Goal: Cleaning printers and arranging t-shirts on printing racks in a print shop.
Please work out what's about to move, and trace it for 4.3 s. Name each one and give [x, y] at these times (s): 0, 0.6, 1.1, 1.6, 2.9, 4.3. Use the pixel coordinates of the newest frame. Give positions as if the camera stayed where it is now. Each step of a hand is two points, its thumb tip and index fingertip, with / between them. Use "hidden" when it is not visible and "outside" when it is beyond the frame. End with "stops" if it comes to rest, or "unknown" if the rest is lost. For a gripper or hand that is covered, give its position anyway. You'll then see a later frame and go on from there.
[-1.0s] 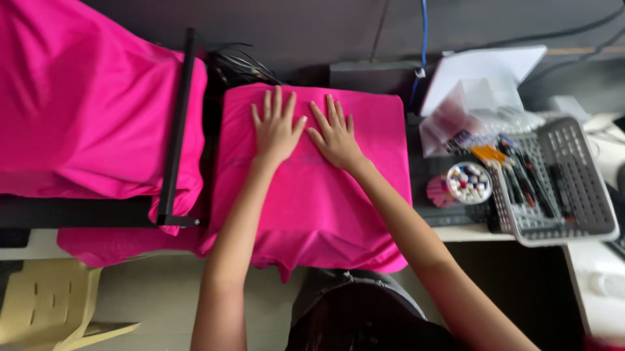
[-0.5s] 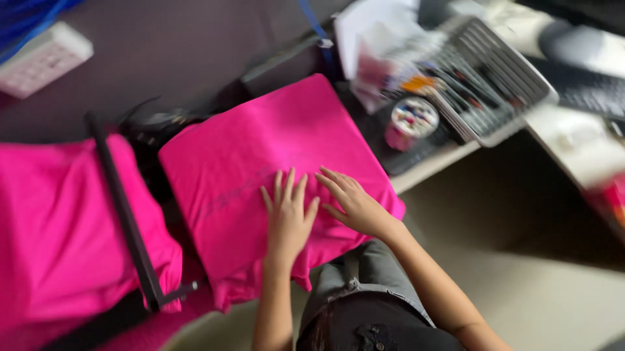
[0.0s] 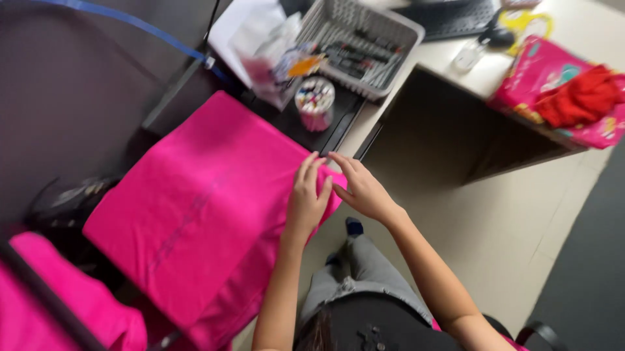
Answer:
round clear tub of markers: [314, 100] [338, 93] [360, 90] [354, 83] outside outside
translucent pen and pencil organizer: [274, 60] [274, 60] [274, 60] [297, 37] [247, 325] outside
left hand: [330, 178]/[322, 158] [334, 124]/[308, 95] [368, 113]/[330, 89] [361, 106]/[318, 86] outside outside
right hand: [334, 188]/[330, 154] [334, 120]/[338, 74] [377, 60]/[367, 49] [313, 29]/[299, 19] [265, 294]/[250, 312] outside

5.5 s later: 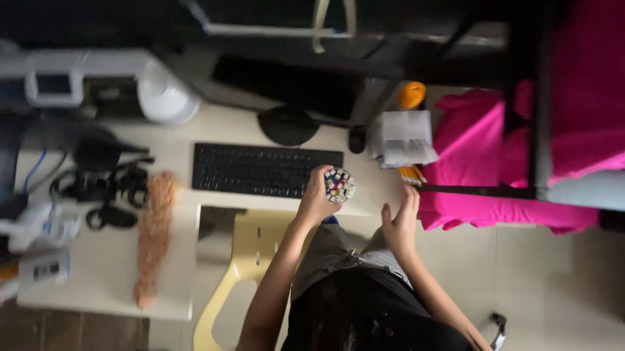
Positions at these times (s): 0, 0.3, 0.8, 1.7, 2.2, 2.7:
round clear tub of markers: [338, 184] [279, 184] [159, 229] [158, 261] stops
left hand: [340, 203]/[329, 166] [292, 197]/[259, 174] [175, 226]/[131, 241] [254, 176]/[233, 161] [322, 182]/[314, 160] [398, 236]/[399, 208]
right hand: [385, 206]/[399, 183] [297, 203]/[288, 169] [180, 229]/[157, 213] [251, 173]/[241, 150] [329, 191]/[331, 164] [427, 256]/[419, 212]

